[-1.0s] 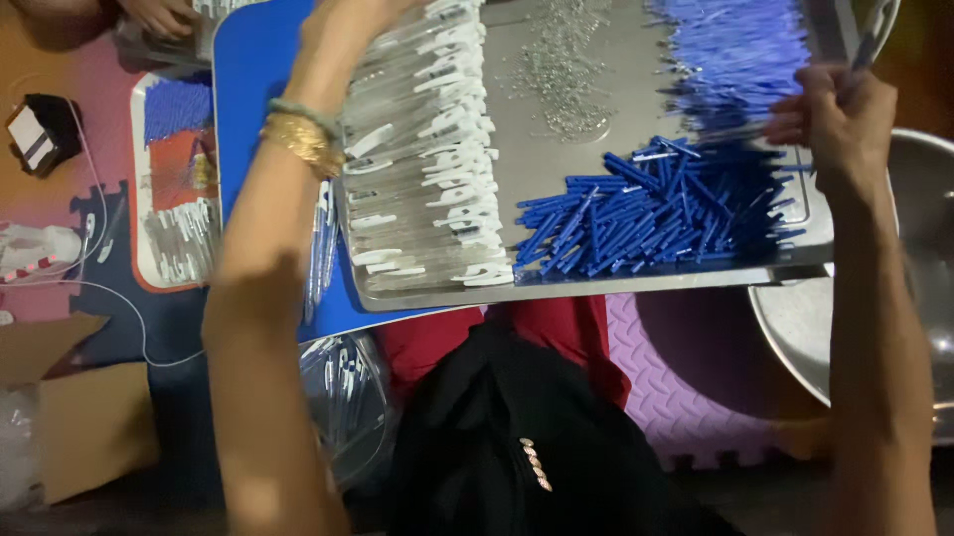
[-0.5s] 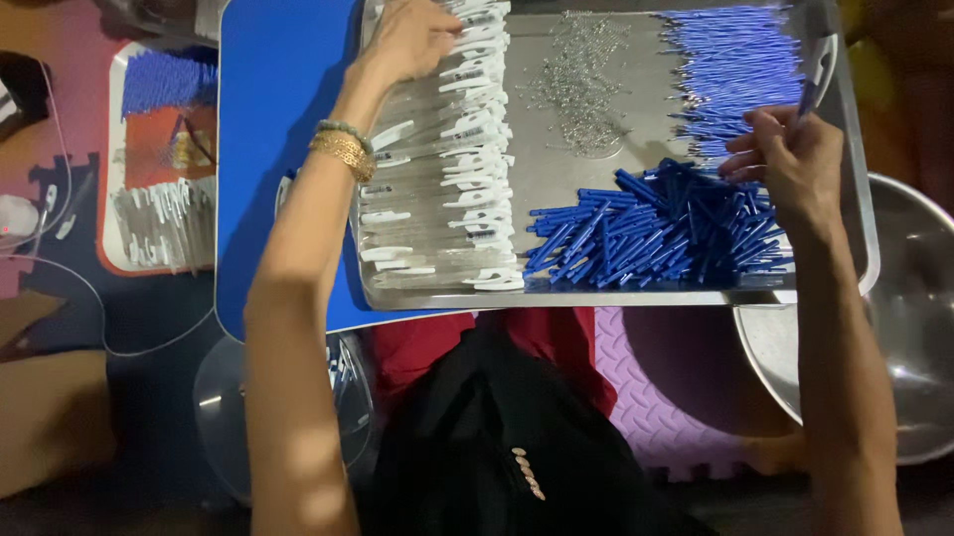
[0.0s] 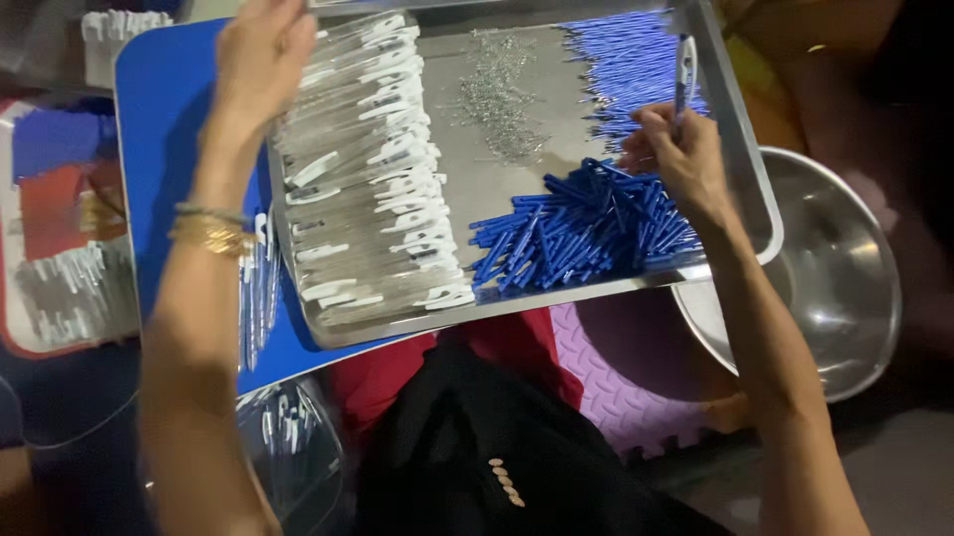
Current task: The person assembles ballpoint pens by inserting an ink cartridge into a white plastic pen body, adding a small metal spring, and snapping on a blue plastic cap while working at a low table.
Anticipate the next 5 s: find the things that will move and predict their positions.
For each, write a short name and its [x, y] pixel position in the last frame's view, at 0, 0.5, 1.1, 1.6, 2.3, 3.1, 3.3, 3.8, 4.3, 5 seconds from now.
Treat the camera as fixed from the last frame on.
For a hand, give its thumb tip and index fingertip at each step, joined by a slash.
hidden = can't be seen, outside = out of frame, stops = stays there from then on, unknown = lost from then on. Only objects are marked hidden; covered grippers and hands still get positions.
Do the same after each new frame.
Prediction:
clear pen with white clip and blue button: [683, 92] [688, 65] [680, 61] [690, 79] [405, 229] [546, 198] [541, 199] [543, 208] [541, 214] [607, 128]
clear pen with white clip and blue button: hidden [211, 290] [211, 290] [211, 282] [314, 216] [373, 220] [385, 220] [394, 219] [402, 216] [407, 230]
left hand: [303, 26]/[300, 32] [203, 221]/[196, 186] [219, 233]/[199, 204] [215, 232]/[210, 219] [331, 182]/[315, 138] [407, 227]/[402, 181] [418, 230]/[411, 182] [430, 233]/[425, 188] [439, 228]/[425, 182] [433, 245]/[430, 182]
right hand: [646, 112]/[632, 121] [648, 86]/[650, 65] [633, 84]/[631, 69] [636, 109]/[626, 102] [387, 260]/[372, 236] [461, 193]/[471, 189] [434, 206]/[454, 192] [432, 207]/[451, 196] [430, 206]/[446, 199] [494, 159]/[483, 175]

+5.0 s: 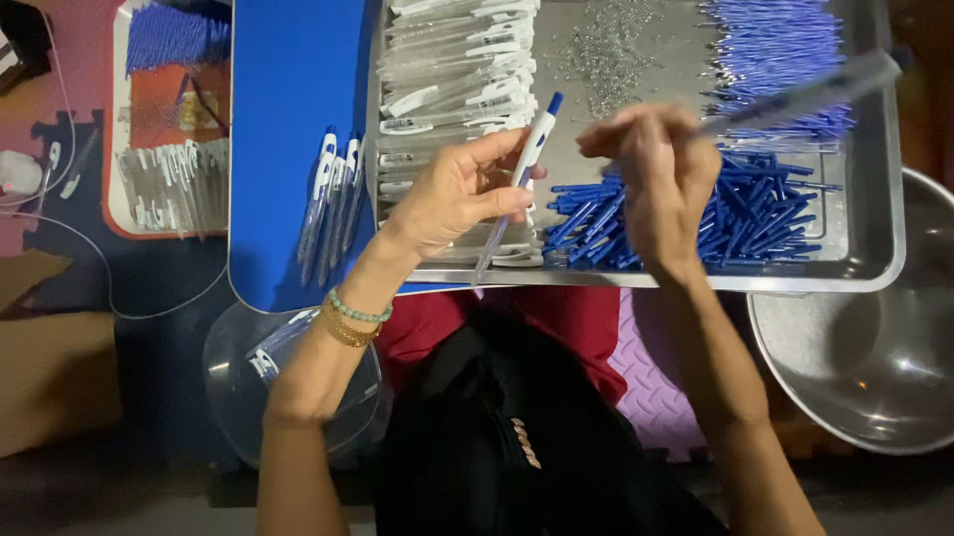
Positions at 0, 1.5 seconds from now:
clear pen with white clip and blue button: [775, 106] [858, 51]
clear pen with white clip and blue button: [519, 182] [543, 213]
left hand: [534, 203]/[543, 138] [560, 213]/[586, 148]
right hand: [630, 122]/[609, 137] [802, 51]/[782, 62]

